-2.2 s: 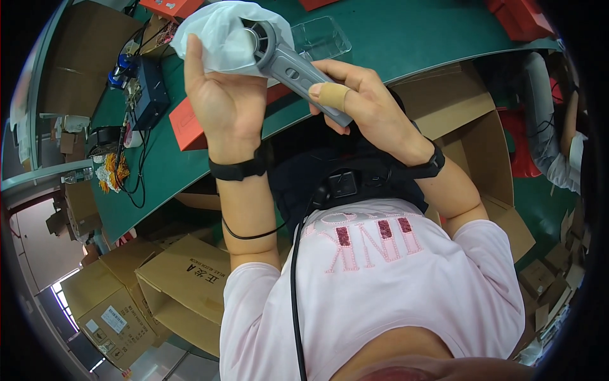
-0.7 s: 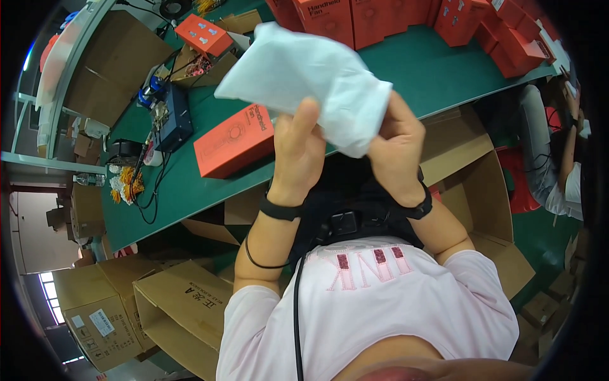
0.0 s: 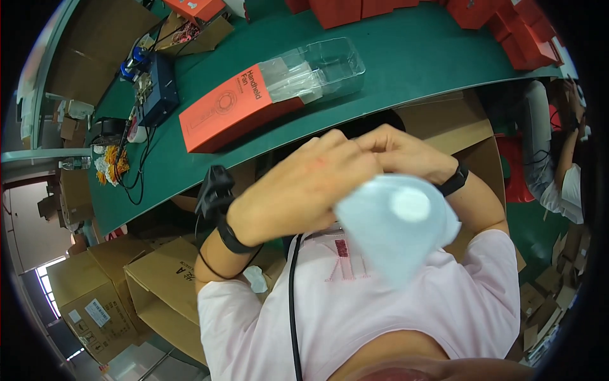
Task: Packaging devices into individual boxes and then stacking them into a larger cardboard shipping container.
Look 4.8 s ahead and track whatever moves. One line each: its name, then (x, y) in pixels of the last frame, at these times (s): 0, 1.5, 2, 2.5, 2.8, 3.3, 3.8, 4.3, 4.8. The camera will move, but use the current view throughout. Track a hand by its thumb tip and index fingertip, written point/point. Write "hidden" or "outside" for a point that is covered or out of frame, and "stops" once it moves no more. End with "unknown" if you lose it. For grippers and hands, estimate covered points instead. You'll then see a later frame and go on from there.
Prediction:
white protective bag: (398, 221) (303, 74) (302, 79) (304, 70) hidden hidden hidden hidden hidden
clear plastic tray: (316, 71) (316, 71) (306, 81) (309, 72) (254, 40) (278, 47) hidden hidden hidden
orange handheld fan box: (228, 110) (228, 104) (221, 107) (234, 98) (249, 49) (289, 55) (290, 57) (281, 65) (374, 56)
left hand: (346, 205)/(365, 174) (279, 113)/(277, 74) (288, 113)/(280, 86) (268, 116)/(250, 60) (296, 76)/(228, 11) (346, 67)/(280, 18) (322, 80)/(282, 44) (345, 86)/(282, 43) (314, 138)/(275, 98)
right hand: (362, 166)/(342, 169) (331, 55)/(330, 41) (338, 85)/(338, 70) (352, 81)/(340, 38) (322, 58)/outside (312, 28)/outside (277, 104)/(278, 32) (295, 71)/(280, 38) (382, 49)/(392, 5)

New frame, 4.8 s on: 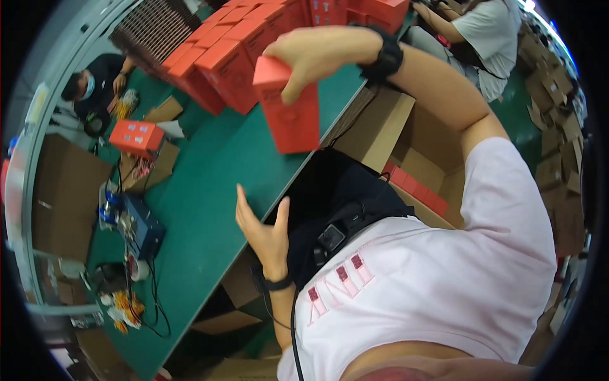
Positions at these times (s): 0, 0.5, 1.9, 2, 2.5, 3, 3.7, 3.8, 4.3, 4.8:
orange handheld fan box: (288, 105) (324, 34) hidden hidden hidden hidden hidden hidden hidden hidden
large open cardboard carton: (423, 157) (423, 157) (410, 207) (412, 201) (409, 184) stops
row of four orange fan boxes: hidden hidden (409, 191) (409, 191) (409, 191) (409, 191) (407, 195) (402, 196) (394, 203) (391, 208)
orange handheld fan box: hidden hidden hidden hidden (388, 164) (388, 164) (385, 170) (379, 169) (370, 173) (365, 176)
left hand: (287, 198)/(240, 185) (287, 202)/(264, 182) (283, 208)/(279, 212) (284, 214)/(282, 212) (336, 157)/(335, 160) (412, 128)/(398, 132) (394, 168)/(376, 171) (397, 167)/(378, 172) (382, 179)/(370, 181) (379, 177)/(360, 184)
right hand: (291, 99)/(280, 66) (319, 26)/(294, 4) (380, 226)/(387, 227) (385, 220)/(393, 220) (411, 219)/(411, 232) (539, 251)/(530, 256) (444, 194)/(441, 206) (438, 195)/(436, 207) (431, 201)/(430, 213) (422, 210)/(428, 221)

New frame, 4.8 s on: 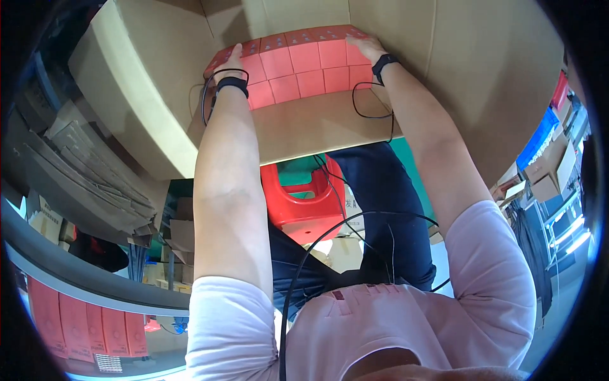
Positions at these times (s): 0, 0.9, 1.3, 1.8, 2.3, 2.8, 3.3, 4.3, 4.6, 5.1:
row of four orange fan boxes: (291, 58) (281, 57) (287, 50) (278, 59) (292, 54) (291, 54) (280, 26) outside outside (208, 350)
orange handheld fan box: (220, 69) (214, 71) (214, 65) (208, 75) (209, 34) stops
orange handheld fan box: (358, 49) (347, 38) (353, 30) (341, 35) (359, 40) (348, 43) stops
left hand: (238, 44)/(226, 68) (222, 57)/(213, 77) (214, 53)/(212, 67) (202, 65)/(211, 70) (217, 52)/(222, 56) (250, 46)/(238, 60) (239, 26)/(239, 35) (234, 356)/(222, 317) (228, 370)/(213, 339) (247, 327)/(241, 313)
right hand: (342, 36)/(362, 35) (336, 26)/(351, 28) (328, 27)/(348, 13) (333, 30)/(341, 16) (332, 66)/(320, 29) (327, 65)/(321, 32) (312, 16)/outside outside/(415, 378) outside (218, 341)/(191, 329)

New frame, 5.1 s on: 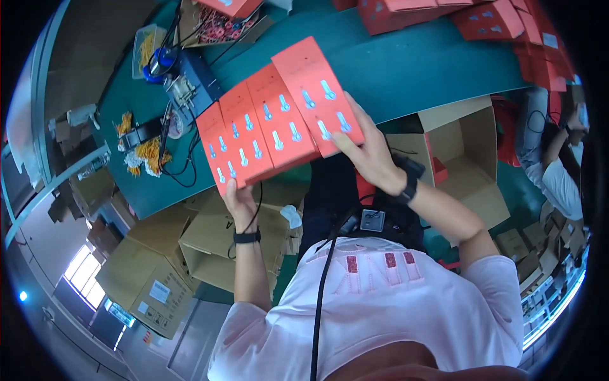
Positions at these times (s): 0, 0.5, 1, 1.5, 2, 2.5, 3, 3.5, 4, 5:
row of four orange fan boxes: (271, 119) (242, 135) (264, 109) stops
row of five orange fan boxes: (439, 170) (439, 170) (439, 170) (439, 170) (439, 170) (439, 170) (439, 170) (447, 152) (438, 151) (446, 151)
orange handheld fan box: (427, 97) (427, 97) (427, 97) (431, 97) (419, 92) (428, 115) (424, 132) (425, 127) stops
orange handheld fan box: (436, 161) (436, 161) (436, 161) (430, 161) (426, 161) (437, 142) (440, 150) stops
left hand: (229, 180)/(227, 162) (203, 180)/(203, 173) (404, 167)/(393, 130) (429, 118)/(418, 102) (411, 105)/(409, 81) (426, 120)/(432, 105) (416, 123)/(429, 118) (394, 114)/(394, 111) (388, 114)/(385, 114) (406, 116)/(388, 123)
right hand: (335, 139)/(349, 96) (285, 158)/(294, 127) (420, 156)/(417, 149) (431, 158)/(426, 167) (418, 158)/(426, 170) (441, 142)/(444, 156) (442, 147)/(446, 153) (421, 163)/(413, 170) (407, 166)/(409, 178) (421, 161)/(418, 176)

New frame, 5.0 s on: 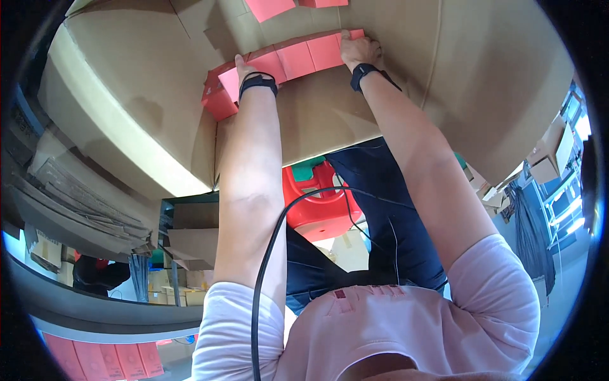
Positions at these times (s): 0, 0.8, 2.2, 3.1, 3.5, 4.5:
row of five orange fan boxes: (296, 59) (305, 68) (204, 323) (233, 368) (202, 355) (185, 352)
left hand: (234, 53)/(251, 72) (232, 73)/(252, 69) (210, 304)/(205, 280) (252, 351)/(237, 333) (228, 347)/(212, 329) (284, 259)/(261, 245)
right hand: (338, 29)/(368, 37) (370, 37)/(390, 42) (348, 347)/(371, 339) outside (200, 374)/(190, 377) (269, 283)/(243, 258)

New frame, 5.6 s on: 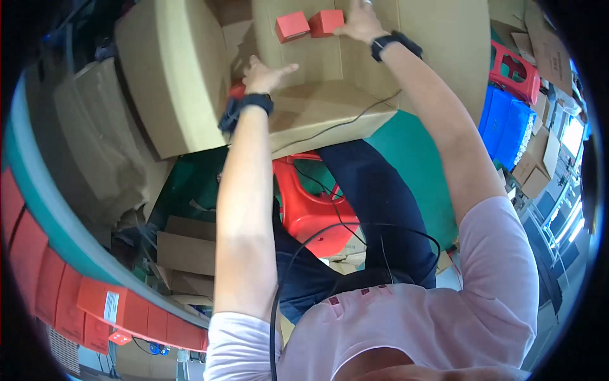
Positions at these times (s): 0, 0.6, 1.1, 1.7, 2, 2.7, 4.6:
orange handheld fan box: (292, 26) (292, 26) (290, 29) (371, 87) (359, 349) (173, 367) (169, 351)
orange handheld fan box: (326, 23) (322, 29) (307, 29) hidden hidden (187, 362) (173, 338)
orange handheld fan box: (237, 91) (242, 88) (255, 85) (300, 197) (238, 338) (206, 354) (202, 363)
left hand: (296, 65)/(250, 54) (239, 90)/(228, 94) (263, 91)/(245, 86) (325, 234)/(273, 203) (274, 342)/(231, 317) (225, 353)/(220, 346) unknown
right hand: (339, 27)/outside (320, 34)/(305, 3) (299, 33)/(295, 6) (405, 107)/(431, 53) (427, 339)/(499, 351) (161, 358)/(137, 333) unknown

